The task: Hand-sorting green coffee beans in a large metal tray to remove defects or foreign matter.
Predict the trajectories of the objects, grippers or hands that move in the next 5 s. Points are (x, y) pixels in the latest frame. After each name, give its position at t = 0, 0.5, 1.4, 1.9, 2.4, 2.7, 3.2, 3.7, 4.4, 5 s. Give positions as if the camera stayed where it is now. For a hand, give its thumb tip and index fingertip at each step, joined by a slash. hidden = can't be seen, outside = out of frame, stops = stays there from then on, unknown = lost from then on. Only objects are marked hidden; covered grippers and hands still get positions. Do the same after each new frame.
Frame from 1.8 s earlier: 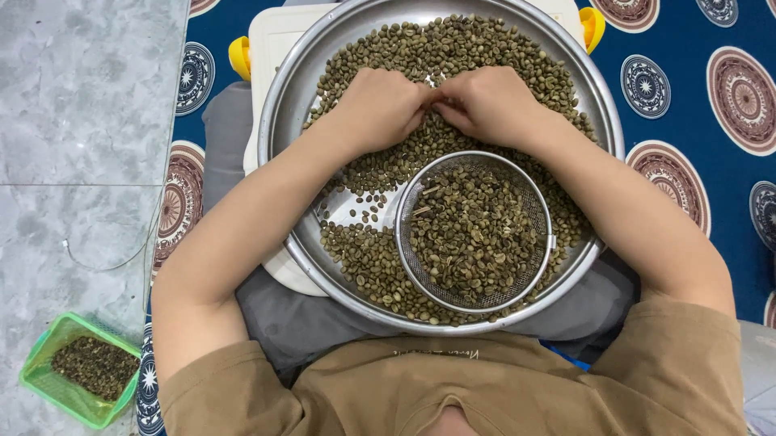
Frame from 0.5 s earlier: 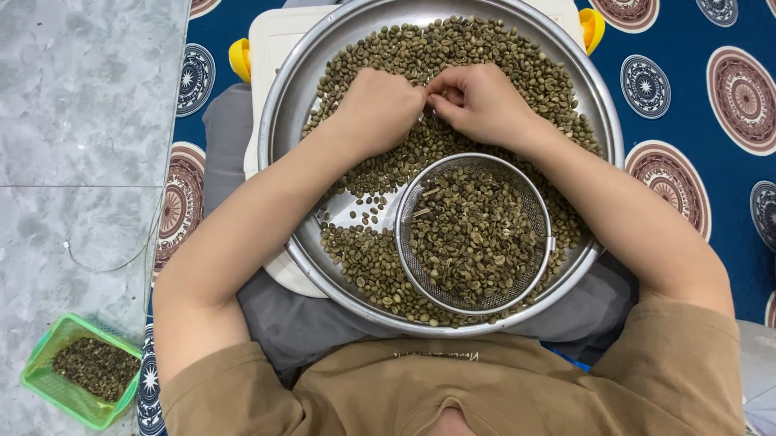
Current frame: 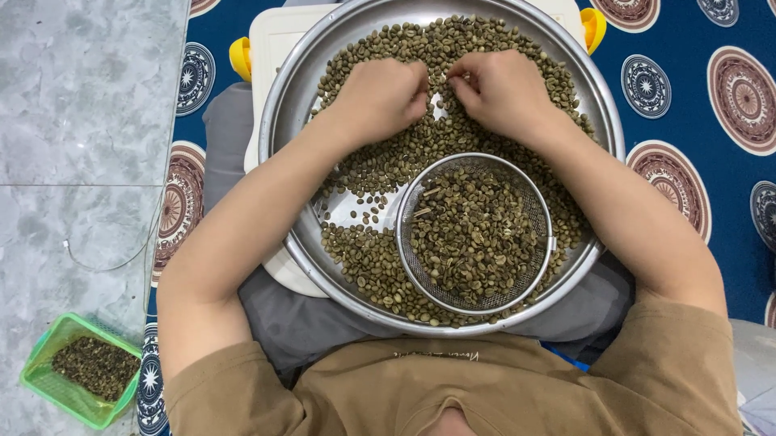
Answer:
left hand: (413, 94)/(409, 92) (390, 40)/(394, 61) (439, 94)/(433, 98) (435, 96)/(425, 99) (428, 76)/(425, 79) (415, 73)/(416, 98) (432, 91)/(439, 90) (428, 95)/(424, 95) (419, 57)/(424, 77) (421, 87)/(416, 82)
right hand: (462, 82)/(455, 77) (459, 93)/(449, 85) (483, 55)/(468, 58) (468, 91)/(463, 88) (472, 83)/(471, 85) (491, 64)/(481, 79) (467, 83)/(463, 80) (467, 92)/(456, 82) (479, 53)/(474, 59) (448, 90)/(440, 81)

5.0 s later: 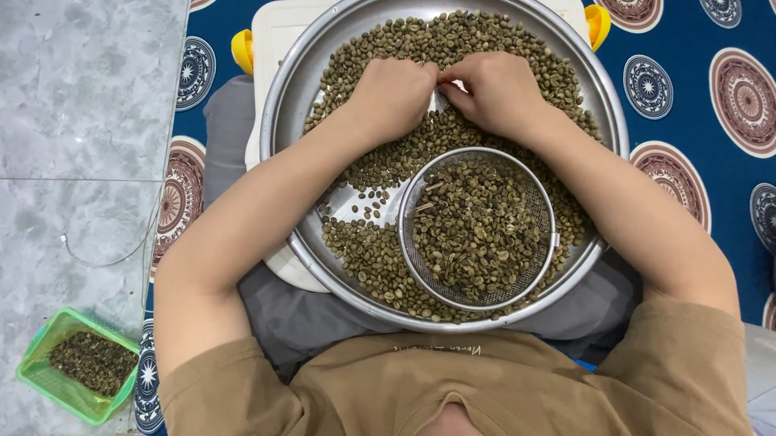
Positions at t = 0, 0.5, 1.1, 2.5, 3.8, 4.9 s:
left hand: (423, 86)/(417, 80) (386, 22)/(377, 48) (414, 27)/(409, 64) (394, 34)/(400, 52) (405, 84)/(402, 81) (405, 83)/(411, 78)
right hand: (450, 89)/(442, 79) (450, 88)/(447, 82) (457, 46)/(448, 42) (440, 84)/(442, 80) (457, 50)/(453, 61) (479, 38)/(469, 45)

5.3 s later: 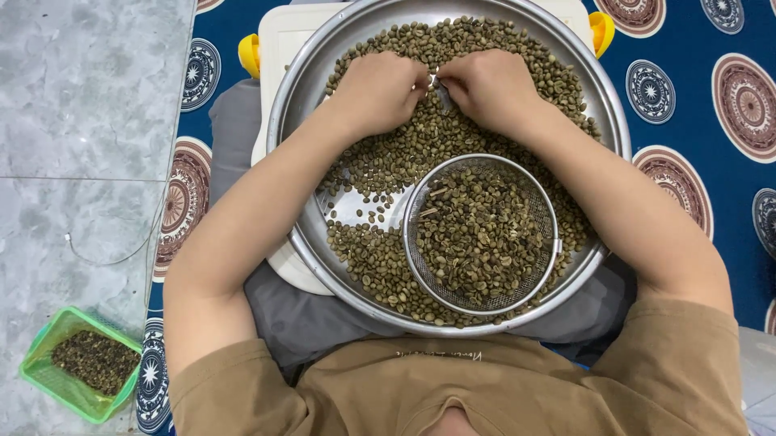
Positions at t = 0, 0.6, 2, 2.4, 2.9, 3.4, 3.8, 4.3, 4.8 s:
left hand: (411, 90)/(416, 91) (423, 84)/(414, 88) (420, 80)/(416, 83) (424, 85)/(419, 87) (430, 85)/(421, 88) (435, 83)/(426, 84) (433, 25)/(429, 51) (450, 83)/(454, 83) (442, 84)/(436, 78)
right hand: (455, 83)/(446, 78) (456, 82)/(459, 83) (449, 80)/(445, 73) (481, 47)/(468, 61) (459, 70)/(465, 71) (490, 24)/(479, 34) (455, 67)/(461, 72) (491, 12)/(481, 31) (467, 71)/(458, 67)

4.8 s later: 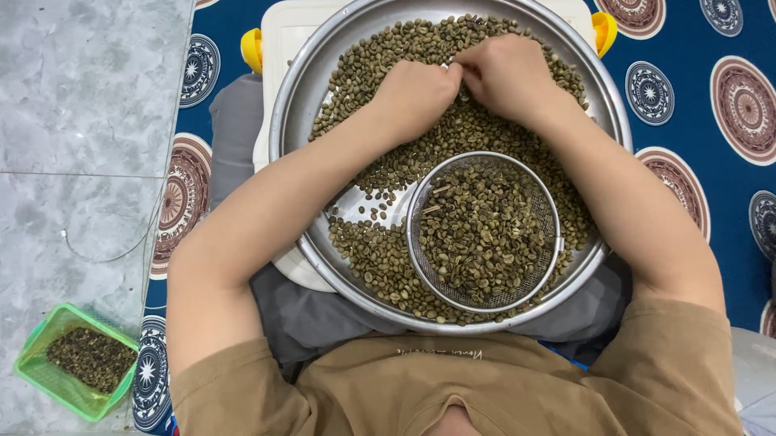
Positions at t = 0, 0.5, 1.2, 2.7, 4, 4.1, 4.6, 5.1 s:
left hand: (444, 85)/(439, 80) (431, 58)/(428, 63) (421, 59)/(420, 65) (393, 22)/(401, 37) (391, 73)/(408, 79) (387, 70)/(400, 74) (410, 86)/(418, 85) (403, 86)/(402, 90)
right hand: (469, 73)/(461, 68) (474, 52)/(463, 57) (444, 75)/(438, 67) (460, 73)/(452, 70) (464, 34)/(446, 31) (452, 45)/(440, 49) (448, 73)/(440, 69) (442, 78)/(439, 77)

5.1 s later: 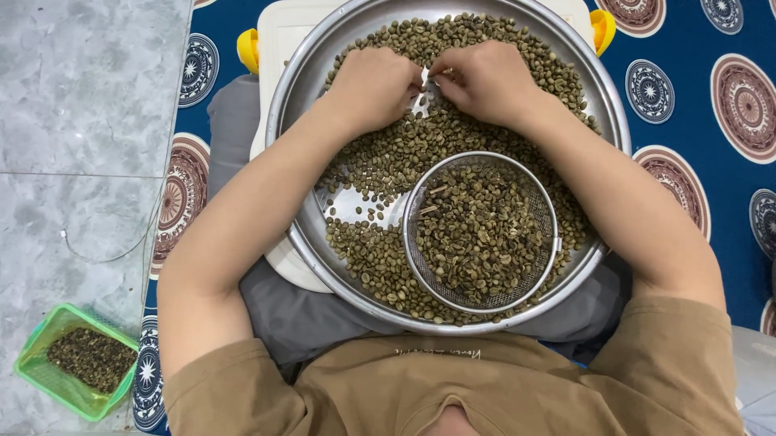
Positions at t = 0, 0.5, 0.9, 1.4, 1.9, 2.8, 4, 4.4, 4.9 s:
left hand: (403, 85)/(402, 88) (416, 60)/(418, 64) (418, 99)/(421, 105) (414, 106)/(410, 108) (411, 84)/(415, 103) (426, 100)/(418, 101) (400, 70)/(409, 66) (402, 90)/(413, 92) (405, 93)/(408, 91)
right hand: (443, 76)/(440, 76) (449, 92)/(441, 93) (449, 99)/(441, 99) (458, 99)/(447, 97) (446, 85)/(443, 83) (450, 97)/(448, 94) (483, 36)/(458, 37) (438, 102)/(434, 98) (478, 34)/(484, 50)

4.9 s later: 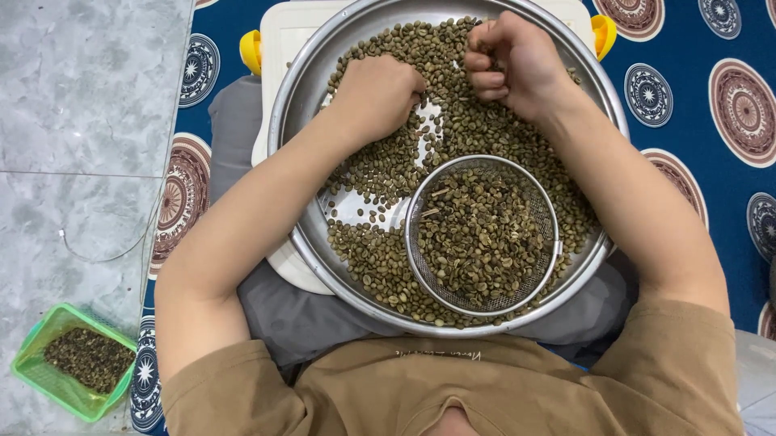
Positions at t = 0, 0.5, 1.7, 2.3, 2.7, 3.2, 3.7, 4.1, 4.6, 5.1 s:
small handful of green coffee beans: (498, 63) hidden hidden hidden hidden hidden (481, 63) hidden hidden hidden
left hand: (406, 95)/(409, 93) (398, 90)/(397, 89) (414, 82)/(409, 104) (418, 46)/(422, 66) (408, 98)/(418, 99) (406, 94)/(406, 90) (397, 68)/(397, 84) (391, 91)/(393, 90) (408, 87)/(400, 83) (407, 74)/(407, 96)
right hand: (480, 37)/(486, 54) (442, 97)/(444, 90) (438, 92)/(436, 97) (441, 84)/(434, 86) (453, 59)/(466, 76) (439, 105)/(432, 100) (478, 37)/(487, 55) (426, 100)/(418, 92) (430, 93)/(426, 93) (436, 77)/(438, 89)

